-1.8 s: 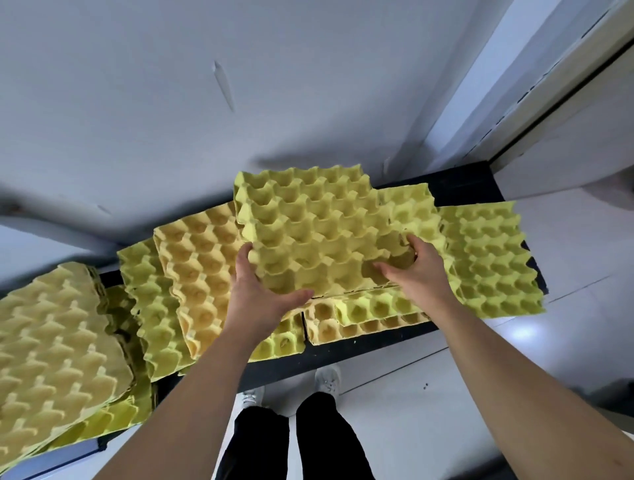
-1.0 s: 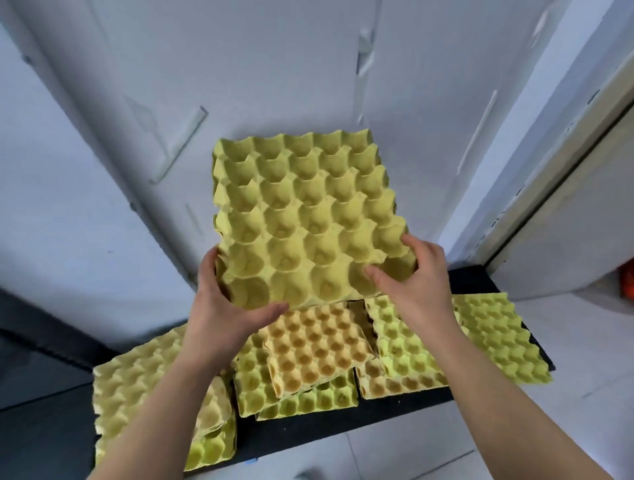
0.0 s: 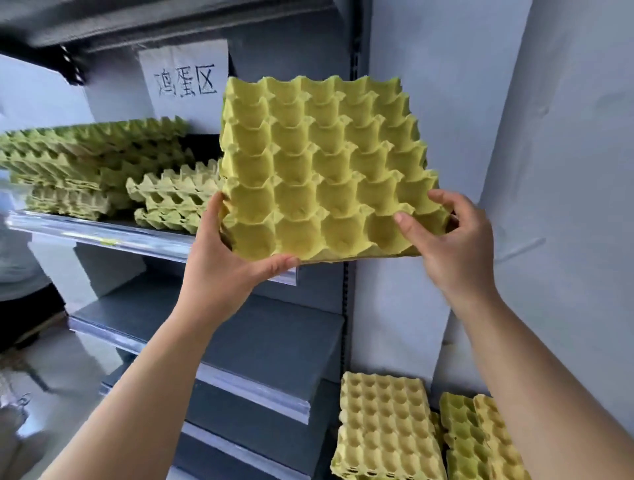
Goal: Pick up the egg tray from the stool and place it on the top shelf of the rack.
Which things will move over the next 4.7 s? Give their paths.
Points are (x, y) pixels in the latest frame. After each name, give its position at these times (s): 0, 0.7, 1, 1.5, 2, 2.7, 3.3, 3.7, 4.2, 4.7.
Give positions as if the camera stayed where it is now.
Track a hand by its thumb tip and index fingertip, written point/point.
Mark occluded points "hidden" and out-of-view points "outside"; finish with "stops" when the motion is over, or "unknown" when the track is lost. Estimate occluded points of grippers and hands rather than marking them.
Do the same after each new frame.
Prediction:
yellow-green egg tray: (327, 168) (233, 133) (240, 143) (253, 159) (245, 176) stops
left hand: (300, 262)/(236, 190) (155, 150)/(141, 132) (156, 150)/(157, 141) (171, 163)/(171, 150) (192, 182)/(198, 170) (486, 429)/(477, 411) outside outside outside outside
right hand: (396, 214)/(425, 192) (259, 138)/(281, 122) (247, 141)/(274, 129) (247, 158)/(275, 148) (255, 186)/(276, 176) outside/(612, 469) outside outside outside outside

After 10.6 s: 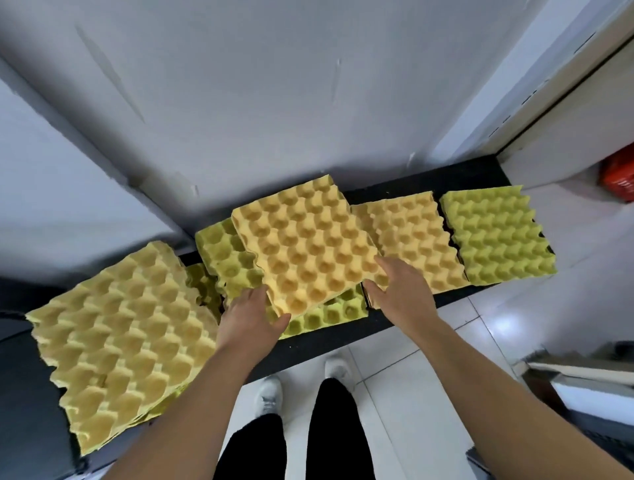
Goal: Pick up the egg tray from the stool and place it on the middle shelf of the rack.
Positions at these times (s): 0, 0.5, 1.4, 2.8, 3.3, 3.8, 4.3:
orange-yellow egg tray: (307, 244) (305, 242) (263, 227) hidden hidden hidden hidden
left hand: (289, 308)/(268, 283) (315, 304)/(263, 273) (282, 358)/(165, 281) unknown
right hand: (367, 276)/(377, 254) (350, 273)/(362, 238) (344, 278)/(372, 203) unknown

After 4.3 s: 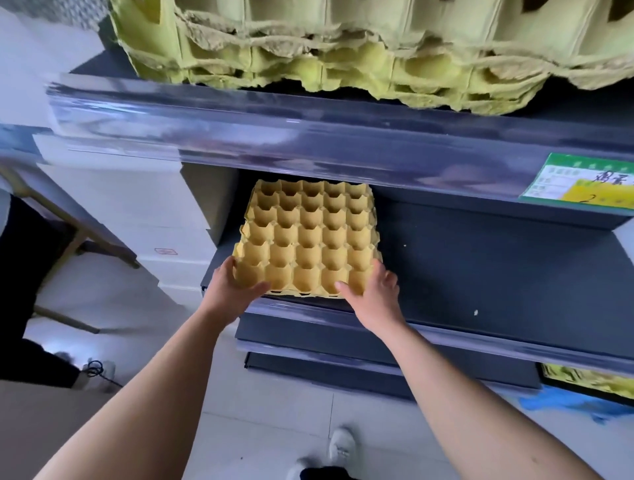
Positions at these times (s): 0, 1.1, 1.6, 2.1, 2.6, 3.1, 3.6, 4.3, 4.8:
orange-yellow egg tray: (307, 238) (343, 306) stops
beige egg tray: (619, 327) (619, 327) (619, 327) (619, 327) (619, 327) (618, 322) outside outside outside
left hand: (276, 284)/(246, 262) (611, 442)/(606, 420) outside outside outside outside/(579, 332) outside/(603, 322) outside outside
right hand: (337, 282)/(376, 259) outside outside outside outside outside outside outside outside

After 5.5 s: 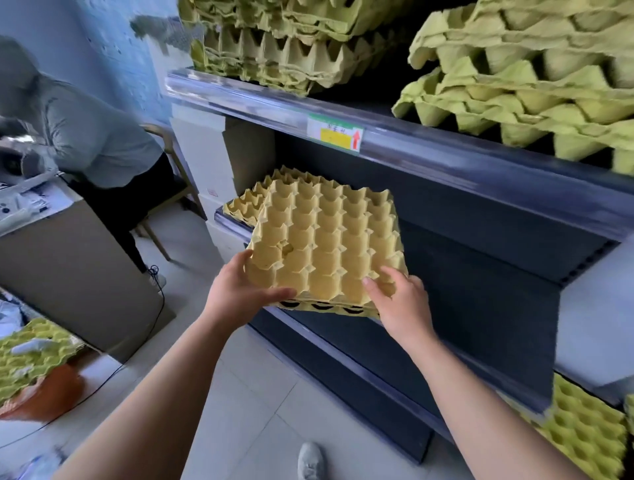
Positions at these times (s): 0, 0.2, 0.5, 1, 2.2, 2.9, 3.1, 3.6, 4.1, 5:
beige egg tray: (325, 245) (309, 217) (296, 194) (288, 187) (305, 194) stops
left hand: (299, 291)/(256, 248) (283, 254)/(248, 215) (268, 220)/(245, 188) (258, 199)/(254, 177) (401, 319)/(402, 310) outside outside outside outside outside
right hand: (366, 276)/(381, 263) (342, 242)/(355, 239) (316, 222)/(336, 221) (293, 214)/(321, 213) (458, 351)/(468, 349) outside outside outside outside outside

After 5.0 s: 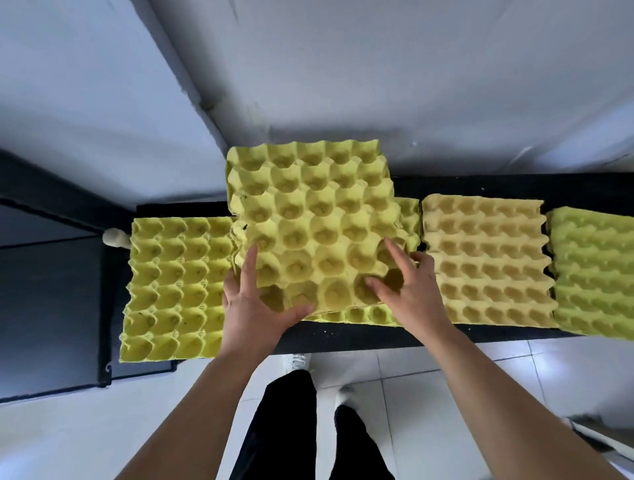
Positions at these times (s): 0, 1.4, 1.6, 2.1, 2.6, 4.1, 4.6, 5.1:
yellow-green egg tray: (315, 226) outside outside outside outside outside outside hidden

